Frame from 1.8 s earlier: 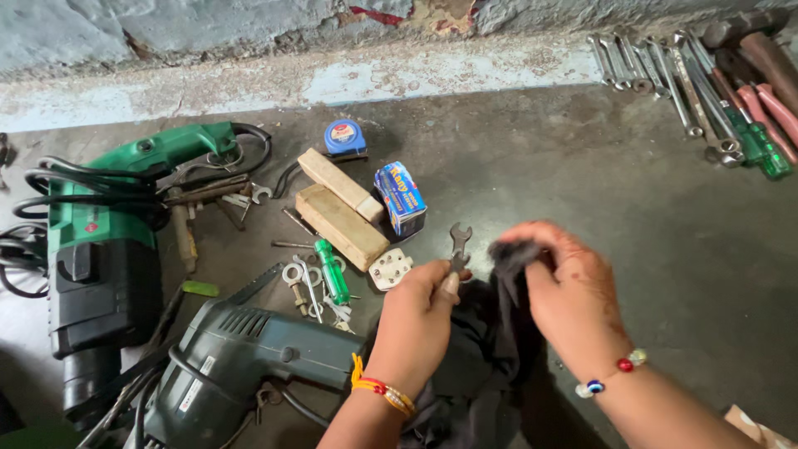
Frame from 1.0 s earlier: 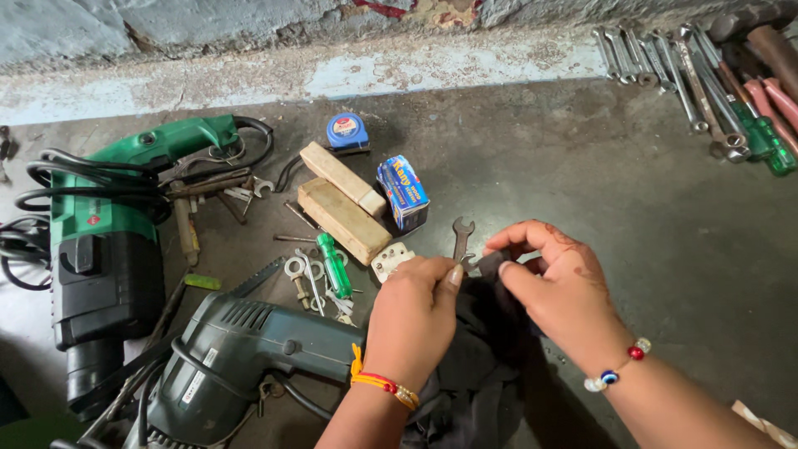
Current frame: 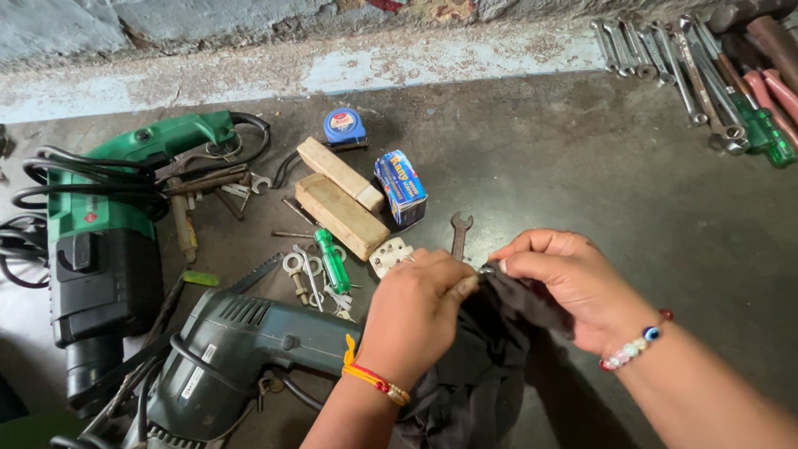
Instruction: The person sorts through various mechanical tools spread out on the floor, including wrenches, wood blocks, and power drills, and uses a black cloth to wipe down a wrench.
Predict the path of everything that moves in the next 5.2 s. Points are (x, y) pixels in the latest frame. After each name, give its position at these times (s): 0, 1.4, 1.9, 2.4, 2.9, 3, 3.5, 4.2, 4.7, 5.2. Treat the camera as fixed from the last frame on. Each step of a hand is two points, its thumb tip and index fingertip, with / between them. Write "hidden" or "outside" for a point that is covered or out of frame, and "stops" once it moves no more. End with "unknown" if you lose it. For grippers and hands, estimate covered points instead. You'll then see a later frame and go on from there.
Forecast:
black cloth: (476, 355) (470, 337) (475, 331) (477, 339) (475, 338) (476, 338) (476, 352) (461, 371) (493, 355) (493, 355)
small silver open-end wrench: (484, 268) (421, 252) (461, 255) (462, 259) (462, 255) (468, 256) (495, 279) (442, 243) (493, 157) (571, 68)
left hand: (467, 285)/(470, 282) (401, 236)/(403, 240) (455, 270)/(451, 254) (450, 275)/(460, 254) (449, 265)/(451, 254) (457, 263)/(452, 262) (482, 283)/(479, 284) (436, 245)/(443, 253) (495, 173)/(482, 179) (578, 116)/(574, 81)
right hand: (509, 265)/(502, 265) (495, 249)/(484, 241) (518, 236)/(510, 232) (499, 243)/(498, 237) (494, 258)/(490, 241) (496, 256)/(495, 241) (496, 263)/(502, 248) (447, 319)/(447, 307) (483, 219)/(481, 204) (580, 97)/(587, 92)

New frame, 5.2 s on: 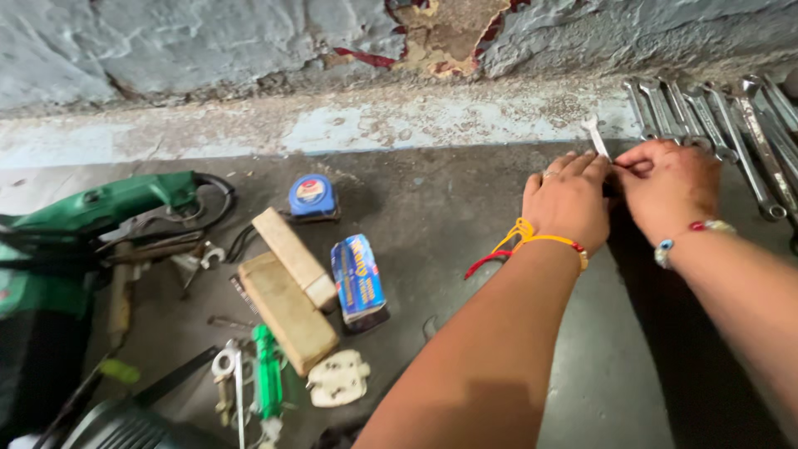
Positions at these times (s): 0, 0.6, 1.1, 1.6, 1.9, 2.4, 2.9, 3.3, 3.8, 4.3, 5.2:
small silver open-end wrench: (598, 141) (606, 122) (612, 108) (608, 110) (609, 110) (607, 118) stops
left hand: (606, 201)/(602, 156) (624, 161)/(617, 127) (619, 147)/(615, 119) (631, 162)/(647, 143) (635, 168)/(651, 144) (638, 168)/(656, 145) (646, 171)/(656, 152) (640, 173)/(655, 150) stops
right hand: (613, 172)/(623, 166) (644, 172)/(643, 147) (644, 178)/(632, 140) (646, 174)/(661, 156) (647, 169)/(661, 161) (691, 182)/(704, 172) (674, 177)/(689, 164) (687, 177)/(711, 163) (686, 175)/(721, 160) (684, 179)/(708, 182) (702, 186)/(715, 169)

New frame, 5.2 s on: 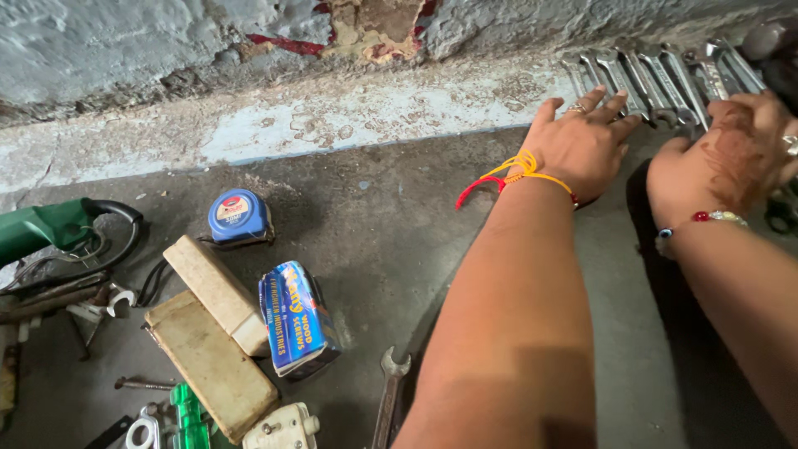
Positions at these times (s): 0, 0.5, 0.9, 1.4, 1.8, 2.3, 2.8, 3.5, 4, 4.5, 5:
left hand: (621, 151)/(636, 117) (773, 217)/(793, 174) (772, 218)/(780, 179) (765, 217)/(773, 179) (769, 223)/(782, 185) (773, 217)/(777, 203) (766, 217)/(760, 195) (772, 228)/(774, 221) (771, 228)/(768, 224) (777, 227)/(774, 224) (785, 228)/(779, 224)
right hand: (690, 153)/(705, 131) (772, 227)/(792, 199) (768, 209)/(784, 192) (773, 213)/(797, 188) (766, 205)/(794, 193) (767, 201)/outside (774, 206)/(797, 194) outside outside outside (780, 211)/(797, 186)

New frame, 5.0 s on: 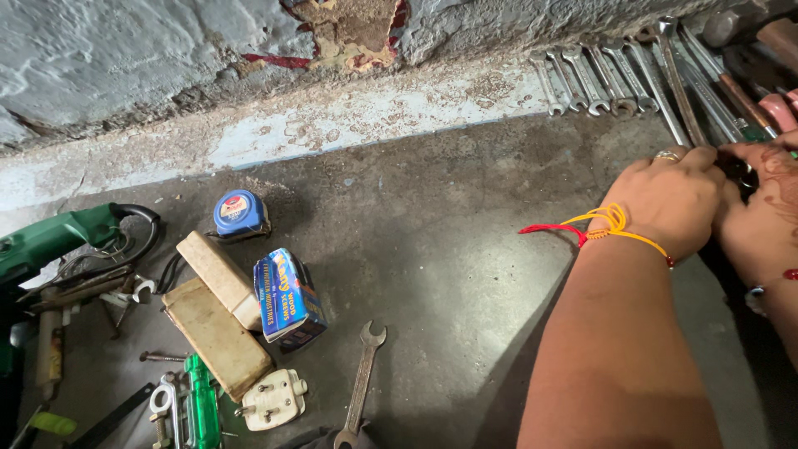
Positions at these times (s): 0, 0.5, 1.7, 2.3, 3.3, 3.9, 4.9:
black cloth: (318, 440) (318, 440) (318, 440) (318, 440) (318, 440) outside outside
dark rusty open-end wrench: (360, 387) (360, 387) (360, 387) (360, 387) (360, 387) (262, 364) (336, 401)
left hand: (711, 196)/(711, 194) (660, 247)/(667, 230) outside/(274, 412) (227, 446)/(211, 395) outside/(262, 414) (226, 408)/(246, 431) outside
right hand: (723, 184)/(734, 161) (651, 223)/(656, 197) outside/(281, 422) outside/(314, 441) outside/(342, 413) outside/(288, 436) (344, 429)/(348, 355)

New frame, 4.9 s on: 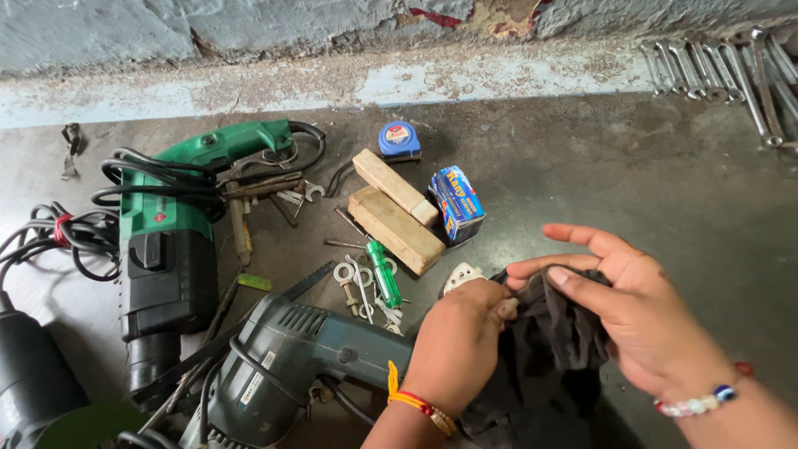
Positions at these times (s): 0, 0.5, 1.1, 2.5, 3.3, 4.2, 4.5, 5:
black cloth: (542, 355) (544, 363) (525, 365) (505, 364) (515, 375) (515, 375) (511, 370) (532, 379)
dark rusty open-end wrench: (501, 279) (504, 274) (502, 276) (403, 232) (539, 265) (558, 246) stops
slim silver ring spanner: (360, 288) (360, 288) (360, 288) hidden hidden hidden (436, 280) (518, 383)
left hand: (507, 305)/(507, 306) (500, 305)/(513, 296) (482, 263)/(496, 275) (415, 239)/(431, 254) (405, 266)/(397, 262) (387, 298)/(363, 284) (436, 289)/(409, 260) (525, 354)/(523, 334)
right hand: (557, 270)/(540, 234) (565, 281)/(545, 249) (543, 268)/(522, 247) (502, 303)/(502, 267) (529, 284)/(523, 306) (545, 293)/(565, 265) (532, 313)/(538, 279) (544, 274)/(559, 242)

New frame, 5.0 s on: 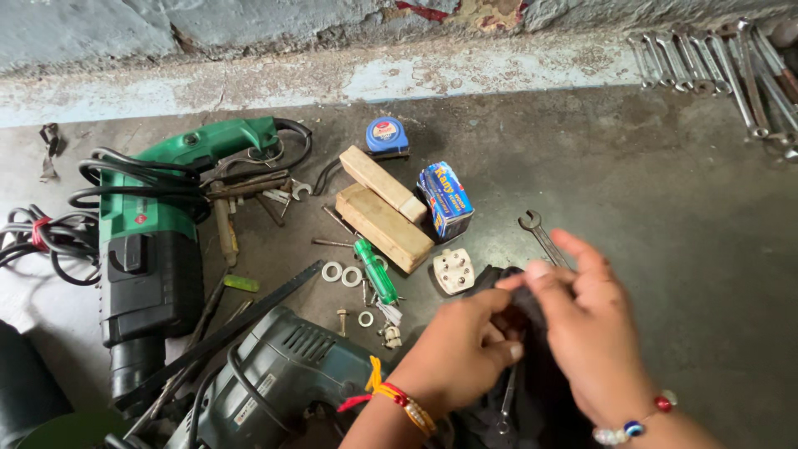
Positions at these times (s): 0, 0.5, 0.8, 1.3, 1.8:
black cloth: (524, 380) (502, 397) stops
slim silver ring spanner: (510, 384) (543, 250) (492, 279) (433, 282) (444, 262)
left hand: (517, 354)/(514, 333) (499, 325)/(505, 293) (506, 284)/(503, 296) (405, 240)/(424, 241) (424, 233)/(431, 241)
right hand: (535, 271)/(550, 238) (517, 282)/(525, 254) (489, 321)/(521, 240) (458, 344)/(458, 280) (486, 317)/(487, 286)

